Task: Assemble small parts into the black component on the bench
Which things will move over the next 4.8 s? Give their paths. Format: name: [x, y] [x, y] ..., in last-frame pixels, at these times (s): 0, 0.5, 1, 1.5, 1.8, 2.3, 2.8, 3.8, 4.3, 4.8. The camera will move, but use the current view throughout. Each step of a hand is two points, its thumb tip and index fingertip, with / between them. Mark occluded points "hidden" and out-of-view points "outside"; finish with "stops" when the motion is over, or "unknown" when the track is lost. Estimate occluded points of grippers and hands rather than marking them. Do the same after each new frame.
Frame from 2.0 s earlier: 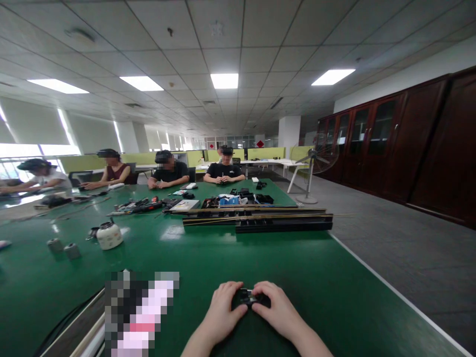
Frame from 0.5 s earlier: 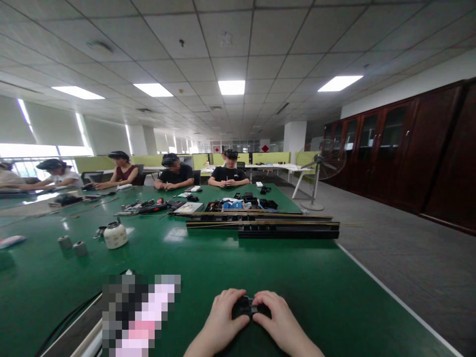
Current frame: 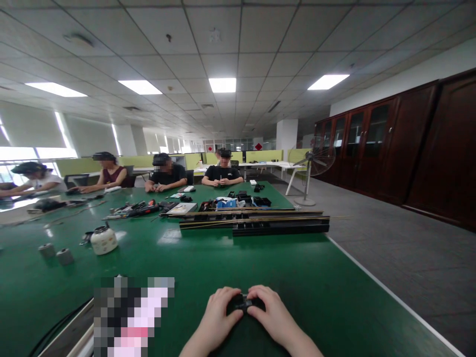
small gray wheel part: [246, 297] [255, 285] [268, 270] [278, 265] [281, 265] [282, 265] [282, 266] [268, 271] [253, 285] [245, 298]
right hand: [251, 309]/[247, 303] [254, 287]/[254, 284] [272, 271]/[270, 265] [281, 267]/[279, 263] [286, 266]/[282, 265] [285, 267]/[284, 265] [284, 267]/[284, 264] [270, 273]/[269, 268] [253, 288]/[252, 281] [250, 313]/[244, 304]

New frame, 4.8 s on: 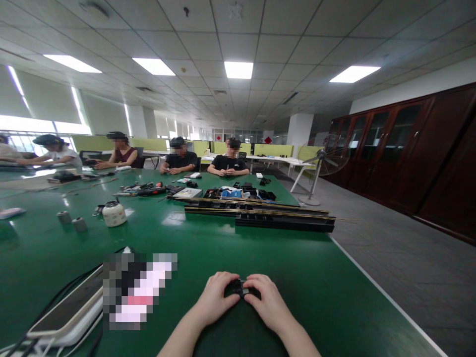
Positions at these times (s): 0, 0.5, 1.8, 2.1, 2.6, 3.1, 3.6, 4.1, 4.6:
right hand: [247, 298]/[242, 289] [253, 301]/[246, 279] stops

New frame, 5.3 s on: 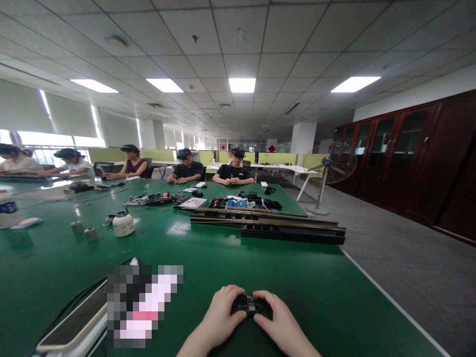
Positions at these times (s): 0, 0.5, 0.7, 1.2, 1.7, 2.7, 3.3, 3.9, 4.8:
small gray wheel part: [250, 298] [250, 300] [249, 300] [249, 300] [249, 300] [261, 287] [270, 280] [277, 277] [282, 276]
right hand: [259, 317]/[253, 295] [259, 319]/[253, 295] [260, 317]/[253, 296] [256, 319]/[250, 300] [254, 316]/[249, 309] [261, 289]/[261, 283] [273, 282]/[270, 274] [280, 279]/[277, 273] [285, 278]/[283, 274]

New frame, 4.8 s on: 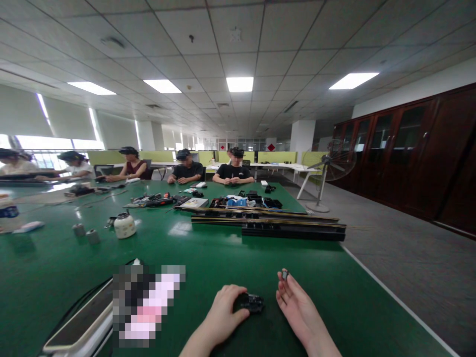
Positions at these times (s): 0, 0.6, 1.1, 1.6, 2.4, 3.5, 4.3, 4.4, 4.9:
small gray wheel part: [284, 274] [285, 274] [285, 274] [286, 274] [288, 274] [278, 276] [253, 295] [250, 299] [249, 296]
right hand: [286, 276]/[285, 271] [288, 277]/[286, 273] [288, 277]/[286, 273] [289, 276]/[287, 273] [290, 275]/[289, 273] [281, 278]/[279, 274] [256, 299]/[253, 290] [255, 304]/[250, 298] [254, 312]/[249, 304]

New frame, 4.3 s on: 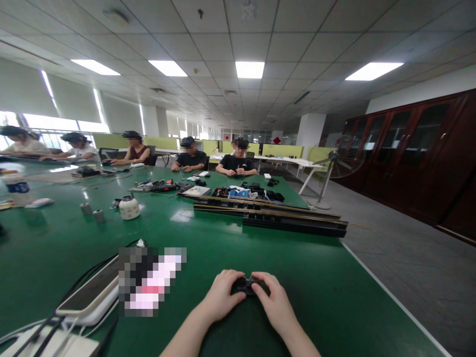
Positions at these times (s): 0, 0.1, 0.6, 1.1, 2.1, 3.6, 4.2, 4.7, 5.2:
left hand: [241, 295]/[245, 277] [241, 295]/[246, 278] [240, 294]/[246, 277] [241, 294]/[246, 277] [238, 292]/[244, 276] [239, 292]/[245, 273] [240, 295]/[245, 280] [229, 298]/[245, 277] [231, 261]/[228, 275]
right hand: [255, 284]/[251, 275] [253, 288]/[248, 282] [252, 296]/[247, 288] [252, 296]/[246, 288] [256, 294]/[254, 273] [261, 289]/[254, 280] [260, 289]/[253, 282] [257, 298]/[253, 281] [256, 303]/[253, 281]

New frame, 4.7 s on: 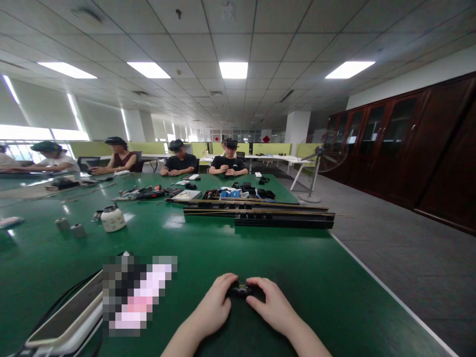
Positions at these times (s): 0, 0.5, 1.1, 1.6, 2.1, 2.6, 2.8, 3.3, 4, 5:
left hand: [223, 302]/[238, 278] [221, 264]/[220, 279] [231, 284]/[235, 271] [231, 300]/[238, 284] [232, 300]/[238, 281] [231, 300]/[237, 285] [231, 301]/[237, 285] [232, 299]/[238, 285] [232, 303]/[238, 284] [231, 304]/[237, 285]
right hand: [250, 299]/[246, 282] [250, 303]/[246, 281] [246, 296]/[245, 279] [248, 298]/[243, 284] [248, 298]/[242, 285] [248, 299]/[242, 286] [248, 299]/[242, 286] [247, 299]/[242, 287] [246, 303]/[241, 294] [246, 299]/[242, 293]

